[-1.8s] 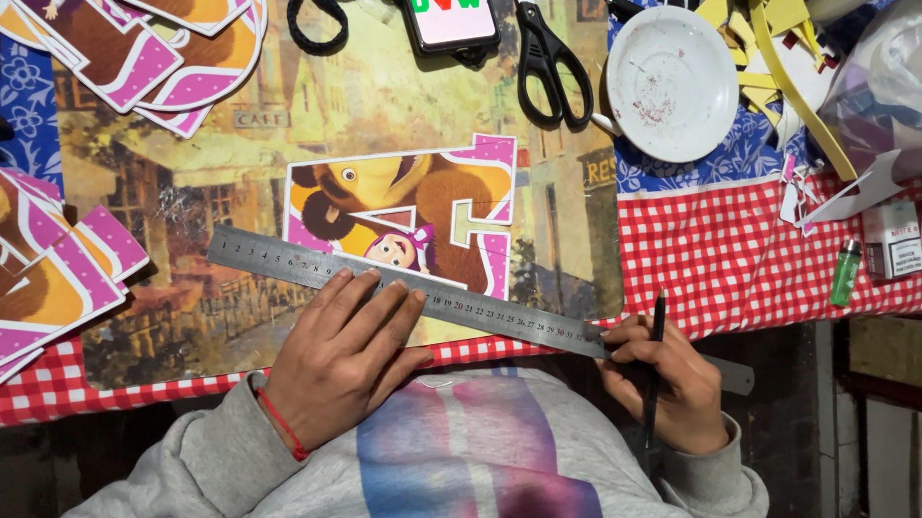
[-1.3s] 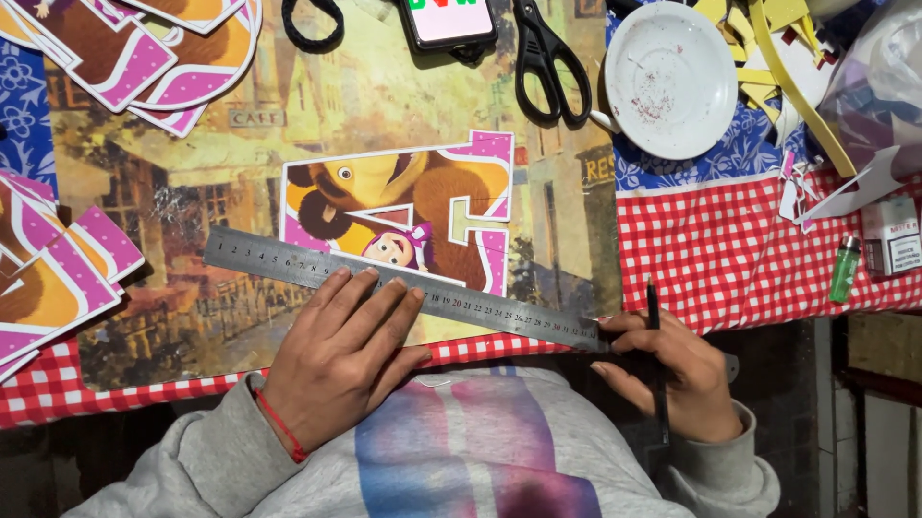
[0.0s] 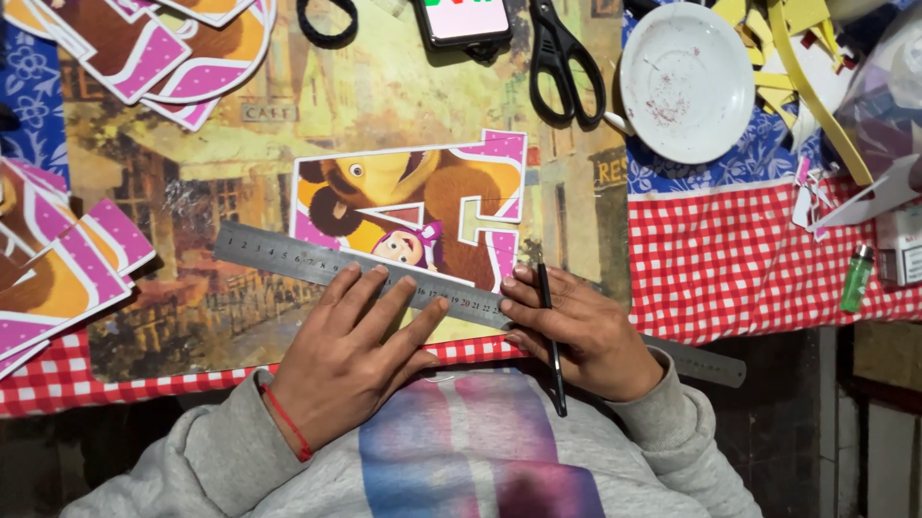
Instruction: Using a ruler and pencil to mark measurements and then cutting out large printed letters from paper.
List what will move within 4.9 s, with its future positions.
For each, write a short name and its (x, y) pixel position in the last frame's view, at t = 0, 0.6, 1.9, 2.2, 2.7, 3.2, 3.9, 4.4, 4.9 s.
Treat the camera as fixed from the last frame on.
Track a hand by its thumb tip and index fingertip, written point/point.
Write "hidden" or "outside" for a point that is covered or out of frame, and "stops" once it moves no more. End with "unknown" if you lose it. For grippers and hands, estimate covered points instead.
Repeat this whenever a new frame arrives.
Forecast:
black pencil: (552, 338) (553, 336) (369, 223) (415, 243) (485, 251) (563, 258) (591, 267) (608, 331) (634, 365)
left hand: (435, 360)/(442, 300) (436, 359)/(440, 300) (427, 381)/(432, 307) (429, 385)/(433, 311) (436, 373)/(435, 310) stops
right hand: (515, 340)/(503, 305) (516, 348)/(507, 309) (331, 241)/(317, 229) (375, 263)/(370, 248) (443, 274)/(436, 260) (520, 288)/(516, 278) (549, 293)/(545, 288) (567, 326)/(565, 295) (608, 378)/(610, 336)

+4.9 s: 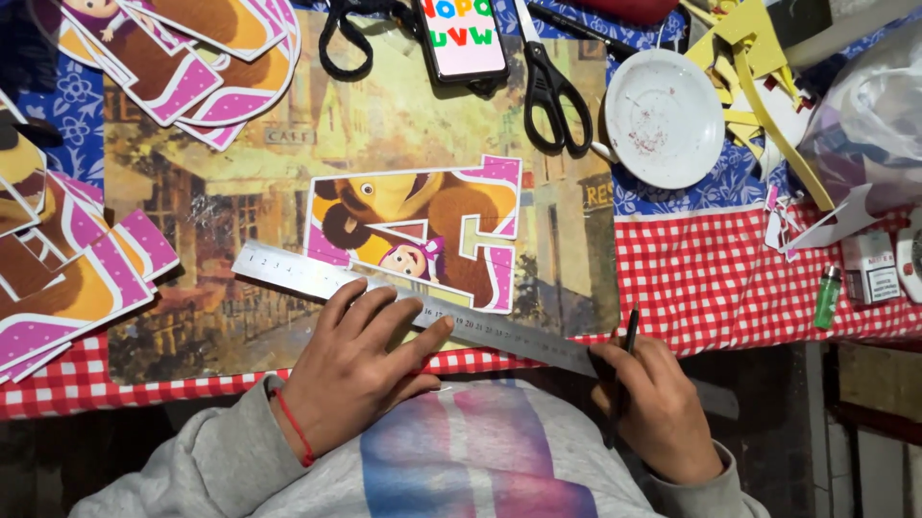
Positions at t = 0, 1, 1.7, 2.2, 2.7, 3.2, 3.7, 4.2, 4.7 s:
steel ruler: (486, 329) (561, 252) (586, 285) (578, 341) (594, 301) (587, 292) (586, 287) (579, 276) (604, 272)
black pencil: (622, 374) (714, 372) (742, 381) (721, 379) (715, 320) (719, 317) (717, 310) (781, 309) (555, 247)
printed cartoon paper letter A: (419, 235) (436, 248) (457, 269) (446, 260) stops
left hand: (437, 383)/(446, 322) (462, 380)/(459, 321) (425, 349)/(438, 315) (456, 362)/(456, 310) (457, 360)/(456, 299) stops
right hand: (598, 388)/(599, 346) (666, 371)/(693, 339) (689, 380)/(712, 350) (669, 387)/(692, 352) (666, 335)/(687, 298) (668, 313)/(691, 292) (670, 300)/(691, 285) (803, 315)/(765, 250) (494, 251)/(484, 239)

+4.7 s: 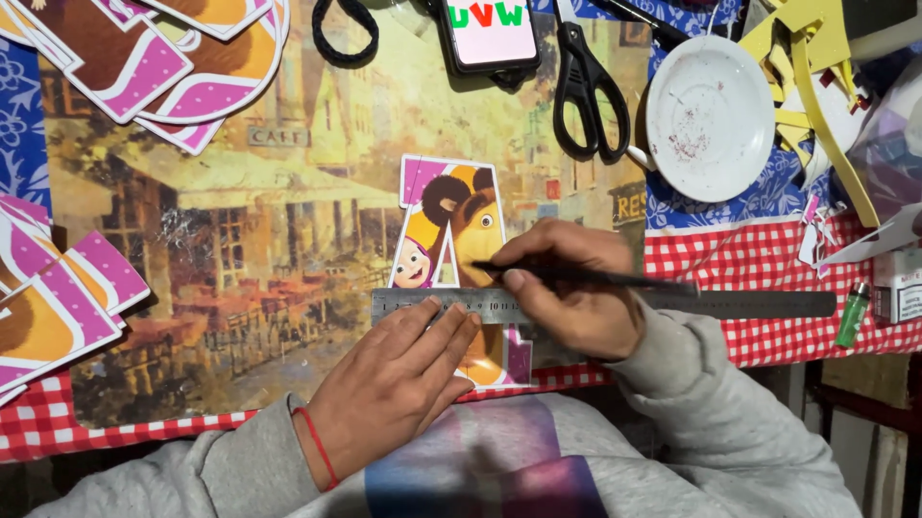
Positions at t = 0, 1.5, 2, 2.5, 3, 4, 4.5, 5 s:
steel ruler: (634, 302) (633, 301) (540, 307) (616, 313) (632, 324) (575, 274) (537, 326) (514, 360)
black pencil: (583, 276) (551, 257) (611, 301) (696, 338) (716, 300) (712, 373) (659, 423) (641, 455)
printed cartoon paper letter A: (458, 270) (458, 270) (458, 270) (458, 270) (458, 270) (468, 307) (464, 304) (476, 295)
left hand: (469, 387)/(467, 320) (470, 389)/(464, 325) (474, 404)/(471, 325) (448, 375)/(465, 339) (423, 376)/(434, 333) (457, 420)/(452, 340) (466, 365)/(453, 281) (467, 359)/(445, 283)
right hand: (513, 277)/(502, 262) (485, 281)/(488, 275) (563, 316)/(565, 274) (650, 328)/(665, 291) (677, 332)/(686, 301) (666, 367)/(695, 332) (615, 415)/(648, 382) (582, 456)/(607, 423)

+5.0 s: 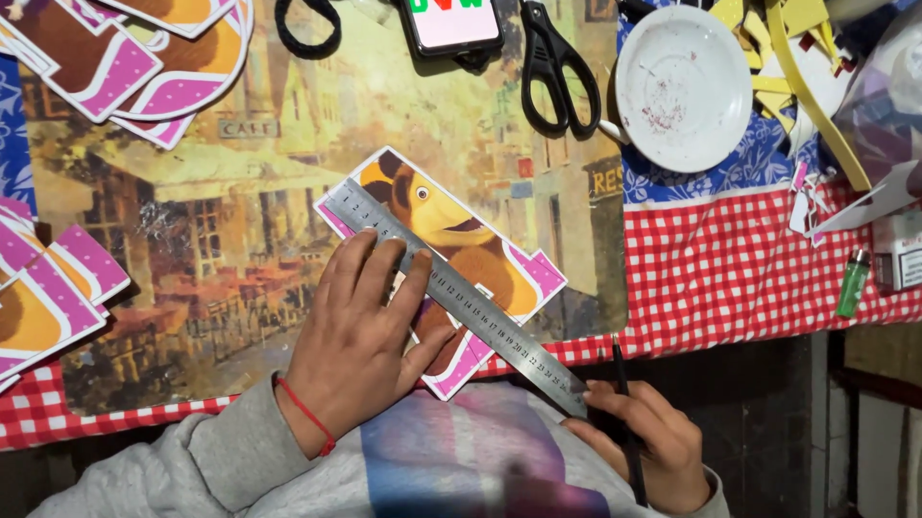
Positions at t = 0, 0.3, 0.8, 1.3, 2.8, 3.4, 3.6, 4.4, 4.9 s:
steel ruler: (497, 331) (501, 328) (507, 321) stops
black pencil: (630, 420) (636, 414) (643, 402) (647, 401) (658, 404) (600, 243) (496, 224) (523, 235) (540, 248)
right hand: (572, 425)/(595, 391) (577, 409)/(604, 379) (586, 396)/(611, 368) (589, 389)/(616, 364) (596, 398)/(623, 363) (518, 264)/(510, 251) (444, 232)/(435, 217) (468, 247)/(461, 236) (484, 259)/(477, 251)

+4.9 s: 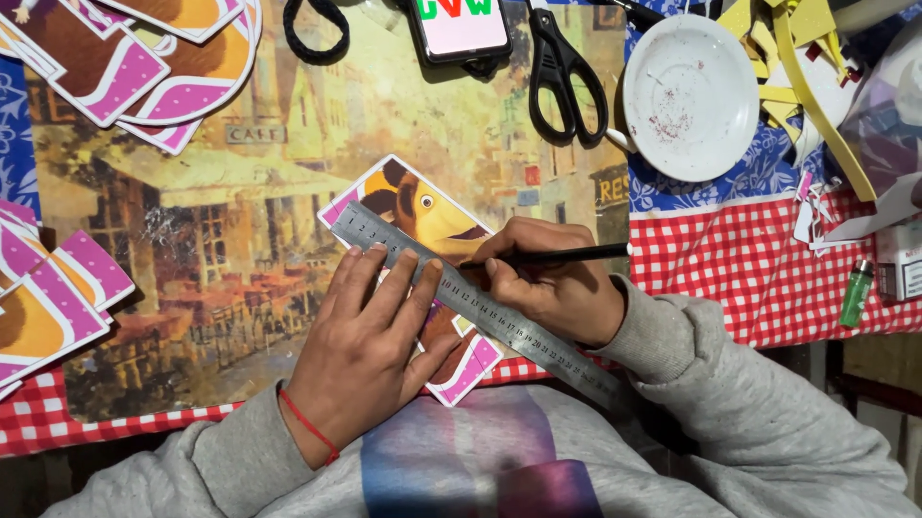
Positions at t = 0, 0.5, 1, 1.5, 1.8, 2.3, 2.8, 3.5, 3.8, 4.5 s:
steel ruler: (520, 332) (517, 336) (523, 320) (521, 315) (526, 341) (604, 357) (610, 314) (605, 297) (605, 288) (604, 285)
black pencil: (547, 256) (611, 382) (674, 417) (675, 415) (670, 399) (722, 394) (720, 326) (717, 312) (714, 301) (715, 297)
printed cartoon paper letter A: (447, 259) (447, 259) (464, 278) (450, 264) (445, 273) (453, 274) (448, 266) stops
left hand: (453, 337)/(431, 264) (454, 342)/(426, 281) (445, 372)/(430, 332) (477, 390)/(482, 323) (437, 352)/(437, 311) (427, 359)/(444, 318) (427, 351)/(405, 301) (431, 352)/(412, 314) stops
right hand: (491, 268)/(483, 259) (564, 409)/(575, 343) (620, 409)/(642, 373) (618, 408)/(640, 374) (617, 404)/(633, 369) (664, 388)/(683, 360) (664, 333)/(676, 302) (671, 307)/(680, 290) (668, 296)/(677, 280) (669, 293)/(678, 277)

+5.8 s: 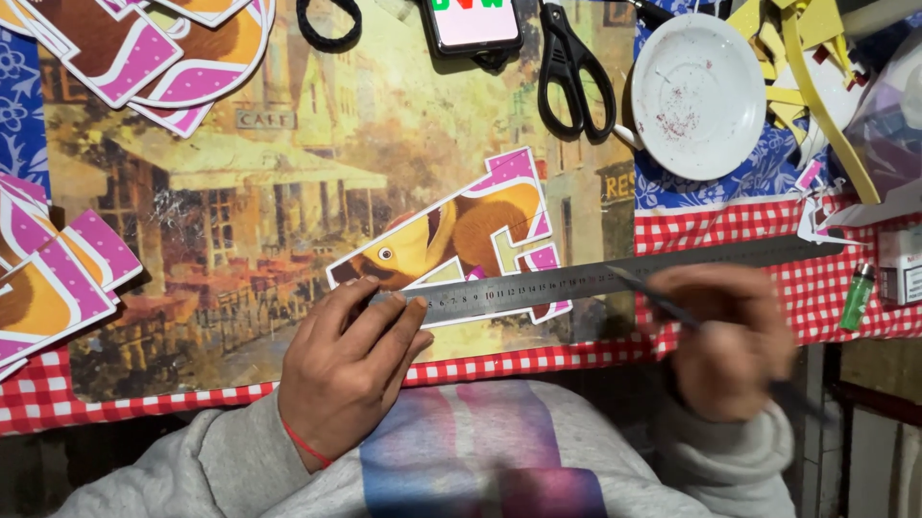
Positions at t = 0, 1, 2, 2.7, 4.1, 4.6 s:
steel ruler: (606, 278) (600, 282) (581, 294) (620, 291) (632, 338) (632, 338)
black pencil: (706, 334) (494, 263) (642, 292) (689, 300) (612, 326) (612, 326)
printed cartoon paper letter A: (452, 259) (452, 259) (452, 259) (456, 260) (416, 55) (341, 16)
left hand: (425, 339)/(418, 301) (423, 346)/(416, 304) (426, 348)/(419, 318) (416, 312)/(356, 268) (453, 199)/(452, 165) (428, 181)/(432, 167)
right hand: (712, 311)/(701, 271) (445, 280)/(447, 275) (608, 269)/(602, 240) (646, 299)/(643, 269) (604, 124)/(610, 114) (560, 139)/(578, 127)

